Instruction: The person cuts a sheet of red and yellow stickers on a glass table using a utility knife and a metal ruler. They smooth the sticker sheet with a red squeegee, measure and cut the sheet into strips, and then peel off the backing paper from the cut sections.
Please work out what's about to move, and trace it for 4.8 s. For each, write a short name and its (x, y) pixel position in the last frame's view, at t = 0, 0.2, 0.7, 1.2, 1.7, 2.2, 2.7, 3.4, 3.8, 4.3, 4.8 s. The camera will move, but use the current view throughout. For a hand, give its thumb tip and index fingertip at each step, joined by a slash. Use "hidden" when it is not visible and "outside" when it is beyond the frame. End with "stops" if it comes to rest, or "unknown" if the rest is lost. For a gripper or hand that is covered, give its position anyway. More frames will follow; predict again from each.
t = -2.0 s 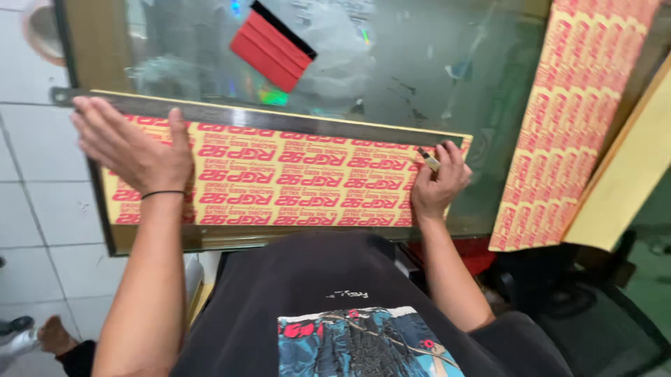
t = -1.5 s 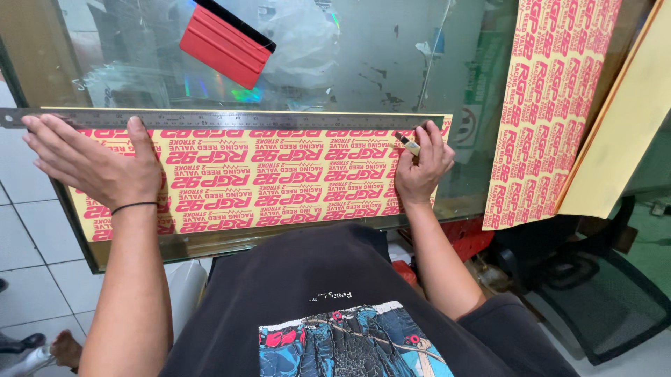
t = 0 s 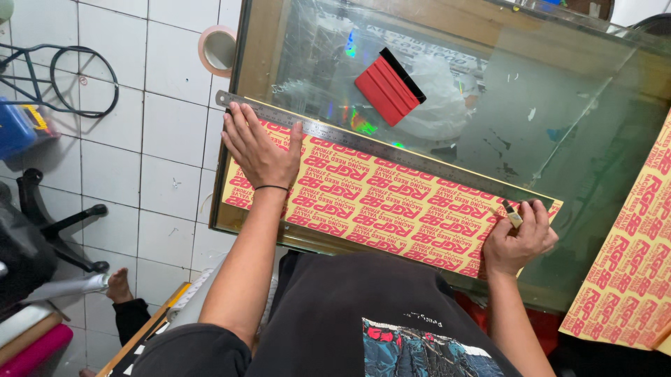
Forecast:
long metal ruler: (382, 150) (381, 149) (349, 142) (321, 156) (341, 154) (341, 150) (353, 167) (368, 165) (386, 173) (436, 184) (441, 179)
yellow utility knife: (513, 215) (514, 215) (424, 129) (259, 91) (261, 103) (344, 133) (326, 113) (407, 158) (419, 149) (414, 141) (413, 141)
left hand: (297, 123)/(244, 105) (300, 124)/(243, 104) (309, 128)/(237, 105) (303, 129)/(236, 105) (284, 128)/(235, 98) (300, 123)/(226, 100) (371, 154)/(311, 136) (383, 151)/(314, 132) (421, 166)/(353, 148) (459, 174)/(392, 154) (475, 176)/(392, 152)
right hand: (514, 221)/(522, 204) (514, 222)/(522, 204) (418, 151)/(423, 115) (271, 102)/(283, 102) (275, 111)/(287, 114) (354, 143)/(368, 143) (345, 113)/(356, 115) (418, 164)/(434, 165) (436, 157)/(452, 159) (432, 144)/(444, 146) (431, 144)/(440, 143)

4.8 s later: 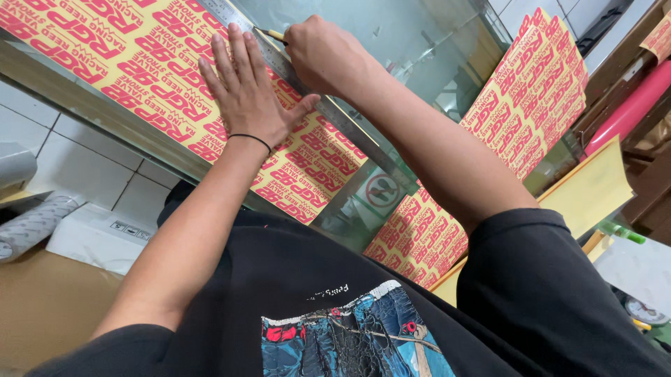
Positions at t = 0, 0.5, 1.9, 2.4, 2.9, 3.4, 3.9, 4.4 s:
long metal ruler: (277, 61) (274, 61) (231, 77) (212, 52) (187, 33) (187, 33) (187, 33) (196, 39)
yellow utility knife: (276, 36) (281, 46) (344, 92) (365, 79) outside outside outside outside
thin yellow paper strip: hidden hidden hidden (321, 66) outside outside outside outside
left hand: (323, 94)/(246, 33) (317, 98)/(247, 33) (287, 130)/(226, 62) (277, 76)/(271, 24) (243, 39)/outside outside outside outside
right hand: (294, 48)/(305, 56) (291, 65)/(304, 71) (349, 111)/(357, 107) (354, 91)/(359, 87) outside outside outside outside

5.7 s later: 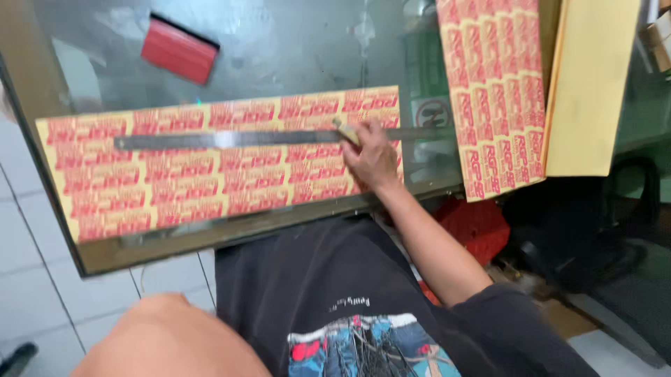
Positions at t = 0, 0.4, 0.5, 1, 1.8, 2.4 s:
long metal ruler: (288, 137) (289, 147) (284, 145) (273, 96) (412, 84) (383, 77)
yellow utility knife: (347, 131) (338, 135) (333, 130) (345, 100) (427, 140) (398, 103)
red and yellow sticker sheet: (231, 162) (231, 162) (231, 162) (231, 162) (237, 165) (231, 68)
right hand: (342, 146)/(347, 132) (337, 151)/(344, 135) (335, 153)/(346, 136) (332, 128)/(336, 103) (405, 142)/(416, 140) (374, 108)/(386, 104)

